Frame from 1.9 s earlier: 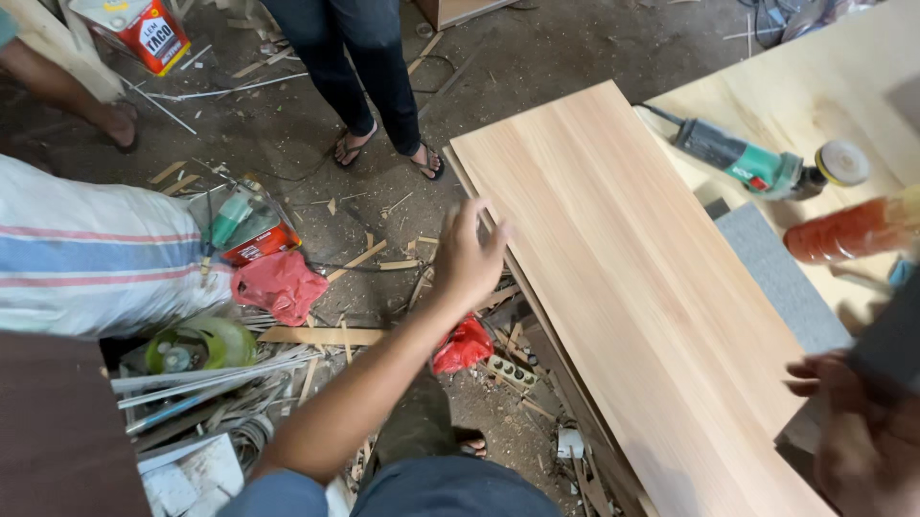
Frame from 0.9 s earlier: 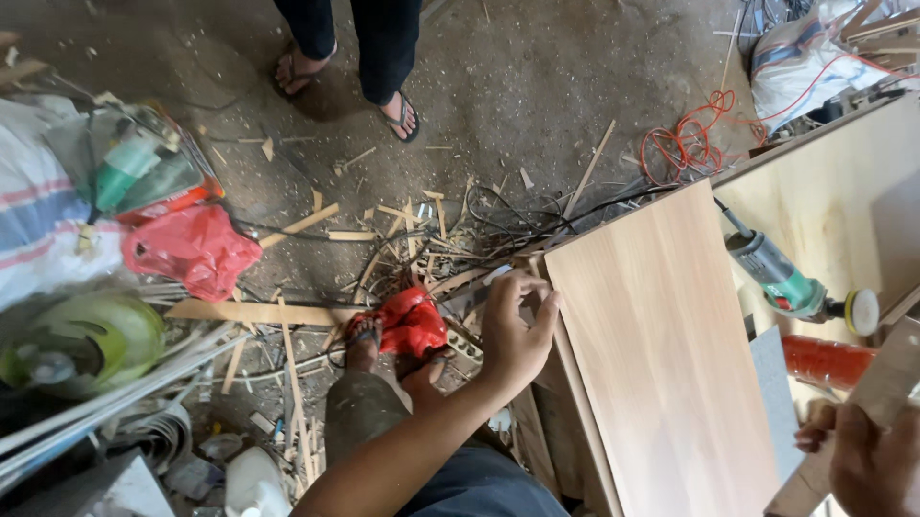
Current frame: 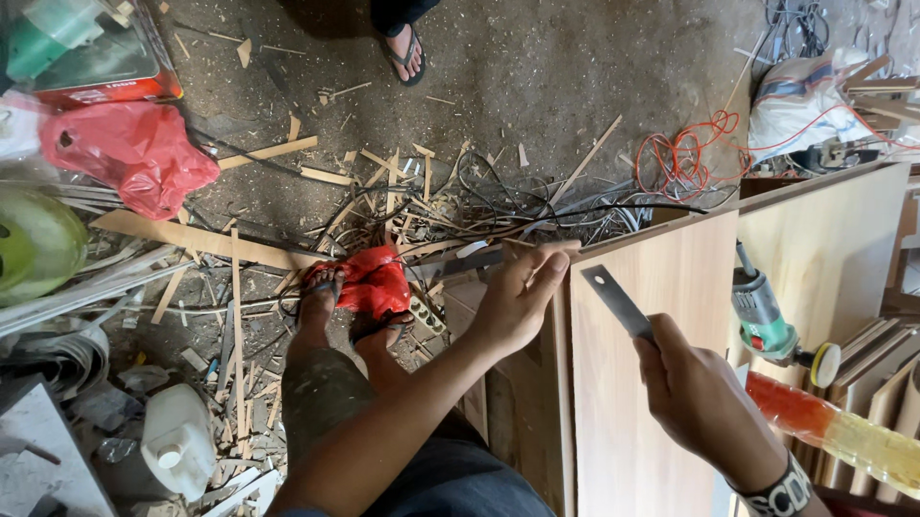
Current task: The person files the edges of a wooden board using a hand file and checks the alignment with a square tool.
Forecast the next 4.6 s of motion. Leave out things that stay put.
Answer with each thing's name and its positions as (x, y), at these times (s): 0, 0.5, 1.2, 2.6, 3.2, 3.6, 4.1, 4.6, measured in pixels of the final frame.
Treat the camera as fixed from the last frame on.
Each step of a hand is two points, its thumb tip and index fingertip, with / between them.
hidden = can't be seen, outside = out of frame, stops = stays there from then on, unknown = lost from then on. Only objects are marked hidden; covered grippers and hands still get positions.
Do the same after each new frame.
steel try square with red handle: (643, 327) (619, 317) (612, 317) (607, 321) (606, 323) (594, 331) (594, 338) (602, 338)
left hand: (562, 264)/(577, 251) (566, 267)/(573, 264) (562, 262)/(554, 266) (561, 264)/(550, 265) (561, 264)/(549, 265) (566, 269)/(549, 265) (571, 275)/(555, 270) (566, 282)/(560, 263)
right hand: (640, 349)/(654, 357) (626, 341)/(642, 346) (620, 338)/(632, 343) (620, 346)/(621, 349) (609, 346)/(614, 343) (590, 347)/(597, 351) (588, 348)/(596, 358) (610, 356)/(610, 365)

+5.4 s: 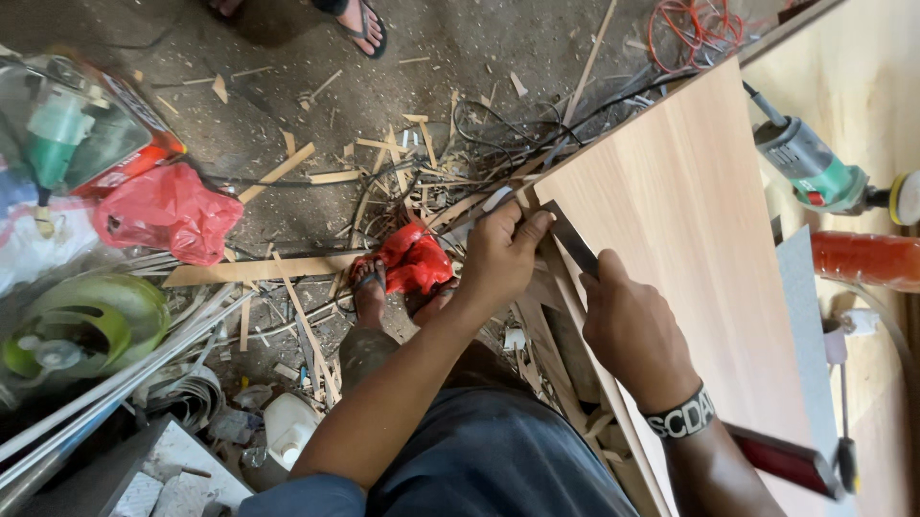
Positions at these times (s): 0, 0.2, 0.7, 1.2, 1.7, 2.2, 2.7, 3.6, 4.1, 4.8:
steel try square with red handle: (591, 266) (595, 253) (700, 303) (691, 295) (690, 290) (730, 314) (742, 381) (719, 443) (583, 472) outside
left hand: (549, 206)/(546, 222) (529, 214)/(531, 213) (546, 240)/(542, 237) (545, 239)/(534, 254) (542, 247)/(527, 213) (490, 182)/(485, 176) (546, 249)/(519, 236) (518, 231)/(485, 249) (507, 210)/(510, 205) (534, 183)/(550, 221)
right hand: (580, 279)/(596, 282) (597, 274)/(607, 277) (683, 313)/(694, 337) (677, 309)/(692, 333) (679, 303)/(691, 328) (716, 327)/(722, 354) (725, 386)/(718, 407) (705, 441)/(692, 445) unknown

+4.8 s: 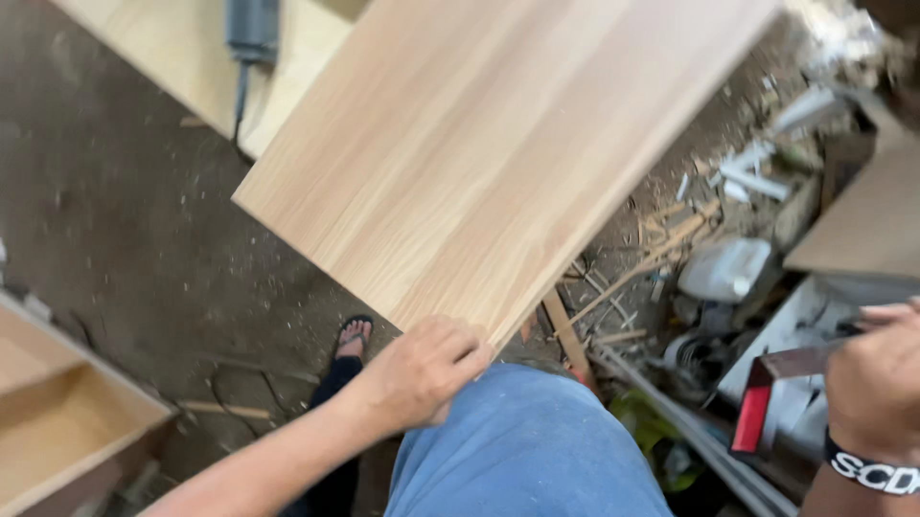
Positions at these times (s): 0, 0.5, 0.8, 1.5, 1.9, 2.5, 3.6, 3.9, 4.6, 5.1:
steel try square with red handle: (805, 362) (652, 496) (492, 436) (457, 413) (450, 411) (445, 412) (455, 477) (461, 473) (467, 480) (484, 491)
left hand: (460, 376)/(486, 356) (456, 343)/(481, 363) (490, 333)/(513, 342) (500, 351)/(491, 357) (504, 357)/(491, 356) (493, 357)/(489, 361) (475, 389)/(479, 369) (446, 373)/(454, 365) (452, 377)/(460, 371) (522, 341)/(527, 326)
right hand: (890, 336)/(877, 352) (640, 496)/(682, 468) (475, 452)/(490, 419) (432, 431)/(437, 441) (428, 418)/(441, 420) (421, 422)/(433, 425) (434, 473)/(434, 478) (446, 467)/(453, 463) (451, 474)/(454, 480) (464, 485)/(467, 487)

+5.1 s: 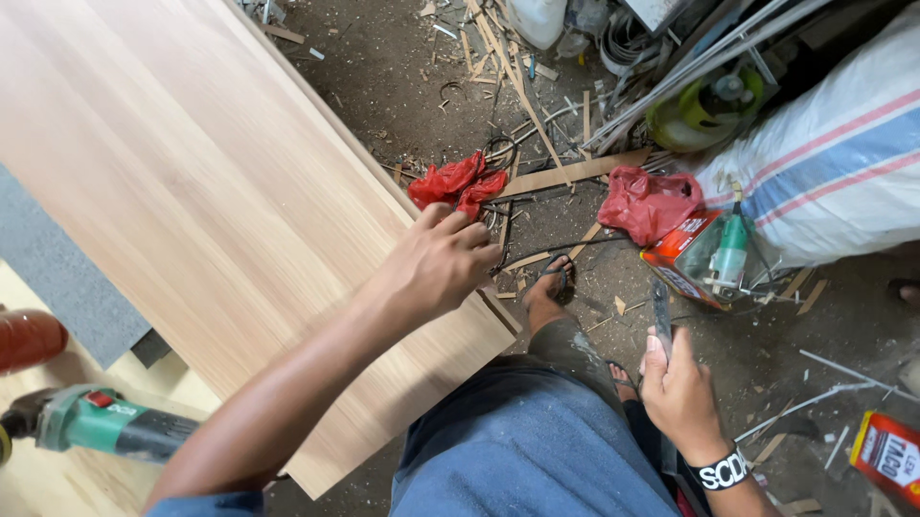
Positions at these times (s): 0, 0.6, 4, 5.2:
steel try square with red handle: (663, 327) (746, 269) (215, 260) (215, 260)
flat hand file with black and yellow handle: hidden hidden (66, 157) (255, 244)
left hand: (498, 273)/(485, 264) (556, 291)/(540, 253) (499, 297)/(501, 284) (497, 330)/(484, 353)
right hand: (650, 347)/(655, 343) (731, 278)/(732, 270) (52, 161)/(116, 173) (236, 216)/(263, 250)

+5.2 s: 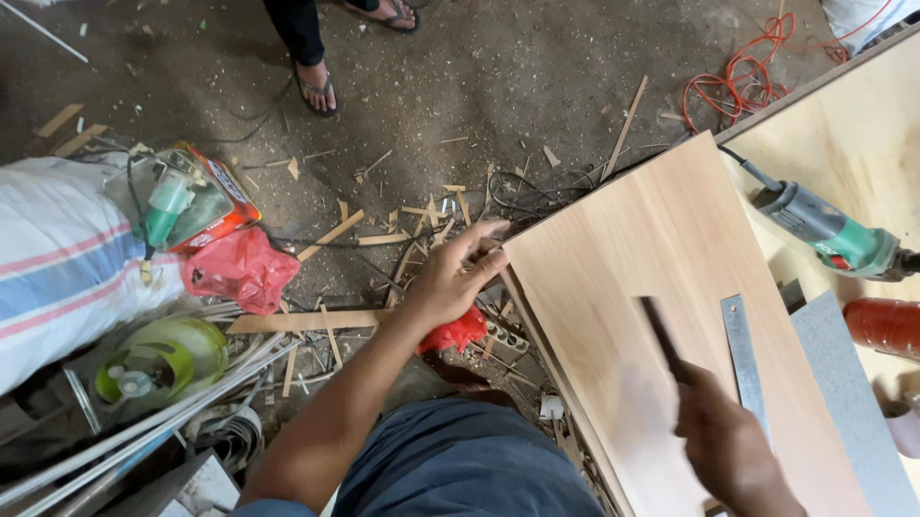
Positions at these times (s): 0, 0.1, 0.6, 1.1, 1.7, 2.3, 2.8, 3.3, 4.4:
flat hand file with black and yellow handle: (681, 376) (630, 370) (577, 326) (567, 335) (587, 344) (562, 370) (571, 360) (593, 375) (663, 412)
left hand: (499, 256)/(506, 226) (510, 268)/(519, 271) (516, 266)/(526, 293) (523, 262)/(530, 286) (526, 272)/(536, 291) (535, 286)/(530, 306) (531, 288)/(534, 304) (536, 303)/(539, 328) (519, 280)/(517, 285)
right hand: (693, 407)/(674, 368) (632, 399)/(627, 352) (594, 359)/(552, 291) (567, 356)/(549, 301) (595, 368)/(560, 302) (560, 381)/(553, 330) (574, 382)/(556, 327) (590, 397)/(570, 335) (657, 420)/(660, 350)

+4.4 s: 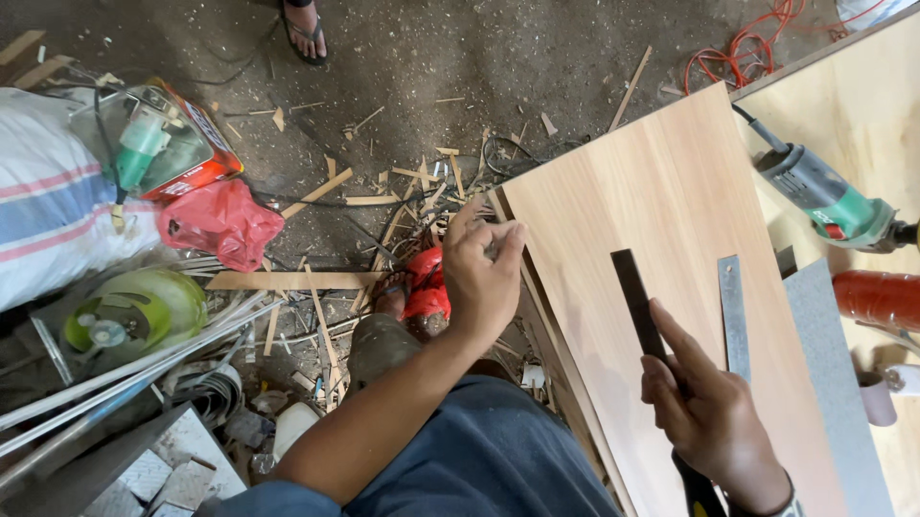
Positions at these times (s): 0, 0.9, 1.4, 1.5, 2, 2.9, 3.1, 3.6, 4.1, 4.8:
flat hand file with black and yellow handle: (658, 366) (675, 407) (690, 407) (688, 407) (678, 409) (668, 396) (664, 390) (619, 324) (606, 276) (622, 288)
left hand: (518, 230)/(516, 237) (510, 296)/(521, 304) (544, 353)/(552, 313) (533, 337)/(551, 306) (483, 210)/(472, 218) (537, 289)/(531, 322) (538, 262)/(515, 229) (530, 265)/(533, 245) (544, 237)/(531, 240) (492, 189)/(475, 162)
right hand: (651, 374)/(659, 305) (669, 412)/(675, 345) (684, 417)/(695, 352) (682, 416)/(691, 351) (670, 418)/(684, 359) (661, 400)/(666, 335) (660, 397)/(662, 330) (606, 328)/(594, 260) (598, 283)/(576, 215) (613, 295)/(597, 224)

